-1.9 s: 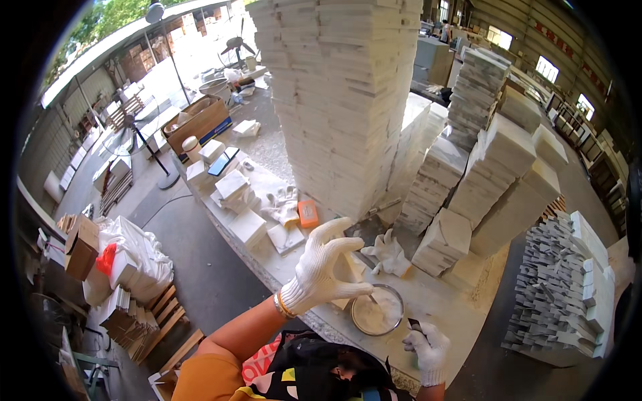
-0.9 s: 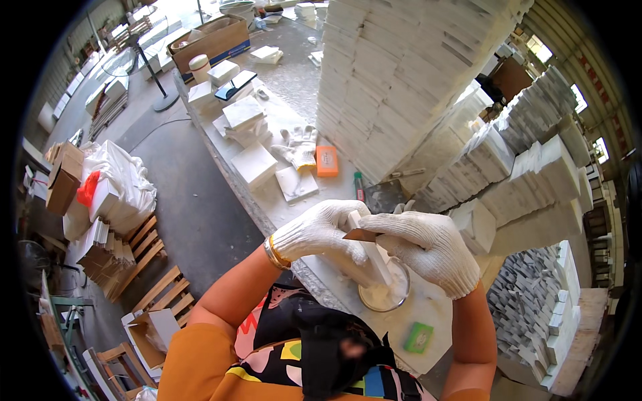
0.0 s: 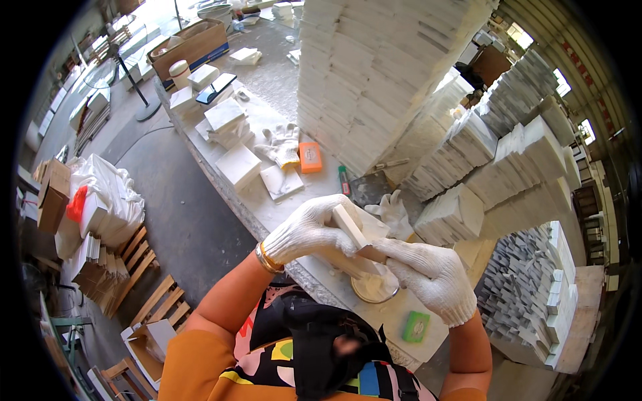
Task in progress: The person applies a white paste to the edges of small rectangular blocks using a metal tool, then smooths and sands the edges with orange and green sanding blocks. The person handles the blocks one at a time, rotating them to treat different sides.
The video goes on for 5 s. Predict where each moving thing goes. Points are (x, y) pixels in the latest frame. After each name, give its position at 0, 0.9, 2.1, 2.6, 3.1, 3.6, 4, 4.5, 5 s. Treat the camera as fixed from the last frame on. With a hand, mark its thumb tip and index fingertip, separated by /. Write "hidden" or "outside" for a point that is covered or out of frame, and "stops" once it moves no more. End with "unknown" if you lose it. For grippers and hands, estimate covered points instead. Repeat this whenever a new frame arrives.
white square marble tile: (348, 241) (347, 230) (379, 223) (370, 223) (373, 222) (370, 222) (369, 221) (369, 218) (349, 219)
flat metal scraper blade: (374, 255) (403, 233) (402, 233) (394, 237) (398, 234) (393, 236) (393, 238) (388, 231) (386, 234)
left hand: (354, 246)/(357, 224) (356, 232)/(354, 199) (373, 254)/(386, 203) (366, 258)/(379, 205) (365, 256)/(381, 203) (361, 256)/(374, 205) (359, 254)/(373, 204) (359, 252)/(374, 202) (353, 262)/(348, 190)
right hand: (395, 265)/(383, 242) (415, 251)/(408, 222) (405, 255)/(415, 234) (401, 258)/(408, 238) (402, 256)/(411, 235) (400, 261)/(403, 239) (399, 261)/(400, 233) (391, 252)/(394, 228) (395, 255)/(391, 233)

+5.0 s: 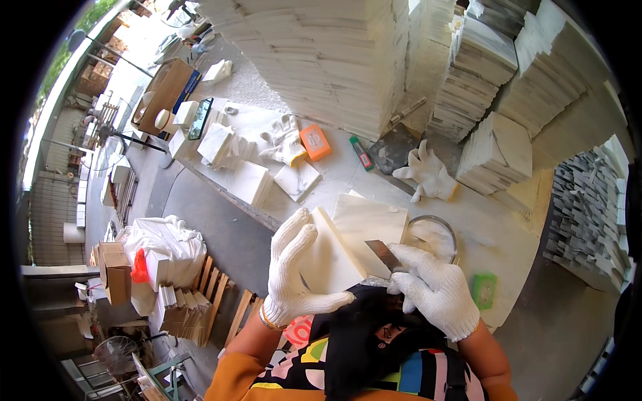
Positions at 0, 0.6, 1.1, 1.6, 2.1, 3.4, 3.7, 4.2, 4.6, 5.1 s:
white square marble tile: (329, 256) (345, 259) (351, 251) (353, 249) (351, 247) (335, 290) (292, 316) (274, 312) (297, 305) (360, 284)
flat metal scraper blade: (384, 256) (387, 264) (388, 259) (388, 258) (383, 256) (381, 291) (385, 275) (345, 316) (407, 299) (354, 319)
left hand: (351, 296)/(312, 228) (358, 292)/(340, 243) (357, 285)/(351, 242) (357, 285)/(352, 240) (351, 282)/(349, 239) (350, 316)/(306, 255) (323, 355)/(251, 279) (308, 348)/(239, 282) (335, 347)/(258, 262) (387, 301)/(311, 244)
right hand: (398, 282)/(392, 251) (400, 286)/(400, 257) (402, 281)/(402, 252) (401, 286)/(398, 253) (400, 288)/(391, 255) (394, 311)/(389, 283) (404, 290)/(393, 263) (365, 326)/(356, 306) (412, 322)/(406, 305) (378, 327)/(378, 323)

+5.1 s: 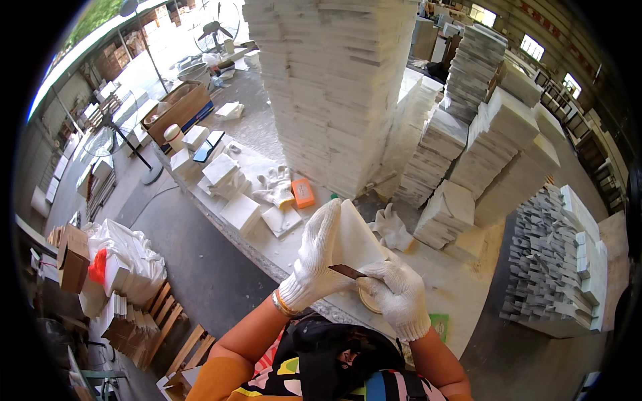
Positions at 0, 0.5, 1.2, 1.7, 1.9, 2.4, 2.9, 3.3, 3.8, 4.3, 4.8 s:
flat metal scraper blade: (347, 272) (362, 286) (348, 244) (362, 244) (355, 246) (365, 244) (373, 234) (373, 228) (390, 231) (384, 237) (361, 225)
left hand: (367, 272)/(335, 204) (342, 253)/(347, 232) (346, 248)/(348, 232) (346, 249)/(350, 233) (346, 248)/(350, 235) (347, 248)/(350, 232) (346, 243)/(349, 231) (342, 240)/(347, 229) (344, 241)/(348, 227) stops
right hand: (363, 282)/(364, 273) (376, 282)/(374, 274) (372, 244)/(352, 230) (380, 249)/(366, 233) (379, 249)/(363, 233) (387, 255)/(376, 234) (384, 255)/(383, 226) (379, 249)/(377, 226) (392, 250)/(397, 230) (384, 255)/(392, 235) (363, 247)/(368, 227)

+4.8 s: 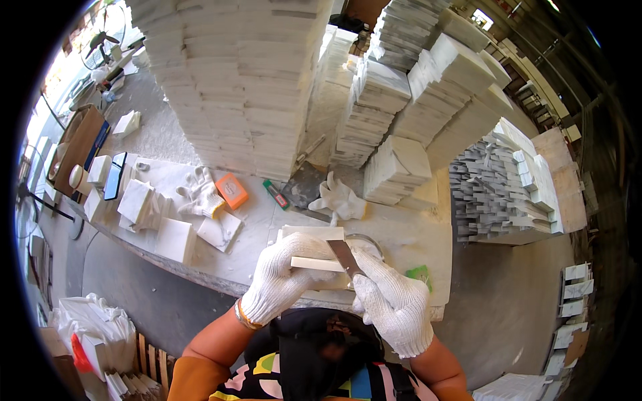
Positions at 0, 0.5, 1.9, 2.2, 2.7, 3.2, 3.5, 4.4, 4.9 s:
white square marble tile: (331, 267) (333, 268) (331, 262) (327, 259) (325, 273) (352, 271) (311, 264) (321, 274) (321, 274)
flat metal scraper blade: (345, 259) (375, 263) (429, 253) (409, 264) (405, 264) (394, 262) (388, 271) (375, 284) (375, 284)
orange sanding block: (232, 190) (232, 190) (232, 190) (232, 190) (232, 190) (232, 190) (232, 190) (231, 176) (238, 183)
left hand: (330, 276)/(327, 259) (325, 277)/(323, 261) (328, 279)/(325, 259) (335, 273)/(329, 253) (340, 256)/(334, 214) (393, 286)/(384, 249) (326, 221)/(322, 209) (242, 199)/(239, 190) (213, 190)/(216, 175)
right hand: (362, 286)/(356, 258) (383, 288)/(384, 257) (425, 279)/(428, 252) (424, 281)/(421, 256) (421, 290)/(415, 256) (405, 294)/(412, 254) (403, 296)/(403, 263) (386, 279)/(397, 264) (413, 272)/(429, 233)

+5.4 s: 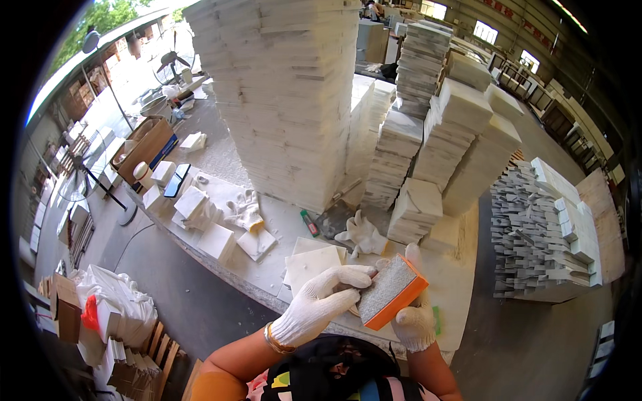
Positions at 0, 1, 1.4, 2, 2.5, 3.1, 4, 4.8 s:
white square marble tile: (315, 273) (334, 270) (329, 263) (336, 267) stops
orange sanding block: (392, 292) (377, 276) (356, 255) (370, 267) (371, 282) (371, 271) stops
left hand: (357, 300)/(365, 283) (341, 291)/(347, 252) (332, 280)/(337, 239) (340, 276)/(348, 245) (345, 279)/(356, 248) (346, 281)/(357, 250) (347, 281)/(357, 251) (342, 286)/(351, 251)
right hand: (398, 316)/(405, 250) (388, 275)/(379, 253) (356, 255)/(360, 236) (373, 267)/(376, 245) (369, 280)/(374, 255) (368, 272)/(379, 249) (366, 276)/(381, 251) (362, 275)/(372, 253)

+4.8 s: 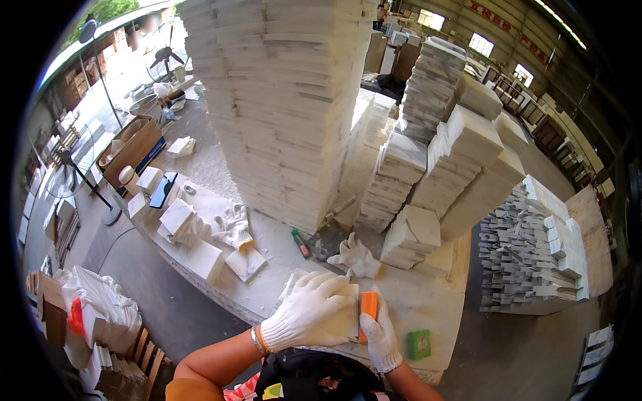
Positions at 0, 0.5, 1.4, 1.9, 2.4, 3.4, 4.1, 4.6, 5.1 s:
orange sanding block: (368, 316) (371, 333) (368, 321) (369, 317) (368, 331) (362, 318) (365, 327) (369, 312) (372, 313)
right hand: (364, 320)/(372, 293) (366, 336)/(372, 303) (363, 331)/(369, 301) (364, 323)/(372, 295) (364, 333)/(372, 300) (358, 323)/(367, 295) (361, 333)/(371, 301) (369, 312)/(375, 288) (369, 315)/(379, 289)

